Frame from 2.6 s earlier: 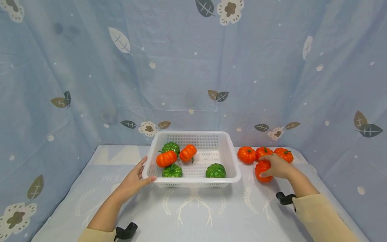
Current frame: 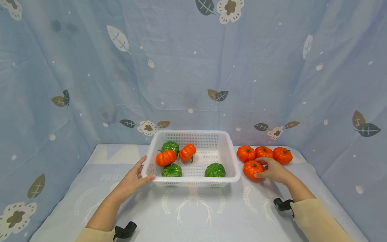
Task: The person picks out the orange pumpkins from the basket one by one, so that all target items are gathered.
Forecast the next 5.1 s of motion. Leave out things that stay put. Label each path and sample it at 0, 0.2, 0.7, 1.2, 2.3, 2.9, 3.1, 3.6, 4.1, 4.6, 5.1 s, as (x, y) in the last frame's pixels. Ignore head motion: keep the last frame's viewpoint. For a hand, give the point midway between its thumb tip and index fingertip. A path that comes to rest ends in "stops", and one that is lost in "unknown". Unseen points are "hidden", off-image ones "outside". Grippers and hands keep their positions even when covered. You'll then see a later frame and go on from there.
orange pumpkin: (187, 153) (187, 153) (187, 153) (187, 153) (187, 153) (187, 153) (187, 153) (188, 153) (187, 153) (199, 141) (221, 138)
right hand: (254, 169) (254, 170) (254, 169) (254, 157) (201, 139) (190, 145) (189, 146) (186, 150) (186, 149) (196, 138) (218, 134)

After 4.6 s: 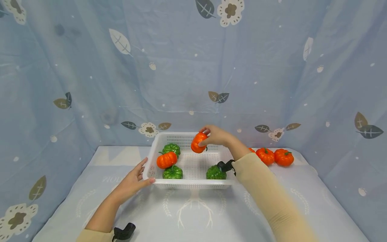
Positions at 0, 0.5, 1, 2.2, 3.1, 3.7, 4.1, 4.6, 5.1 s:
orange pumpkin: (200, 143) (222, 140) (251, 146) (284, 172) (278, 174) (276, 173) stops
right hand: (197, 139) (219, 136) (247, 143) (280, 169) (274, 172) (272, 171) (270, 171) (271, 170) (274, 171)

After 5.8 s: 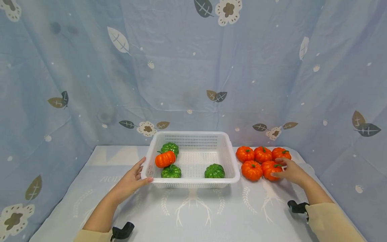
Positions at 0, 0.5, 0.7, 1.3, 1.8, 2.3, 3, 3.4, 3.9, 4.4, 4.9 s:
orange pumpkin: (165, 159) (165, 159) (165, 159) (165, 159) (165, 159) (165, 159) (165, 159) (167, 155) (175, 145) (202, 142) (237, 145)
right hand: (272, 167) (255, 155) (242, 150) (198, 145) (174, 150) (166, 152) (164, 155) (166, 152) (176, 143) (203, 141) (240, 146)

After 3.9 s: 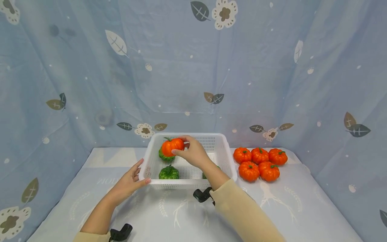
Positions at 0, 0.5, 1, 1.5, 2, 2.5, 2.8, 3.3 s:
orange pumpkin: (173, 147) (199, 143) (234, 146) (265, 152) (283, 158) (292, 165) (291, 170) (290, 172)
right hand: (173, 145) (201, 143) (237, 147) (269, 152) (287, 158) (295, 166) (295, 170) (294, 172)

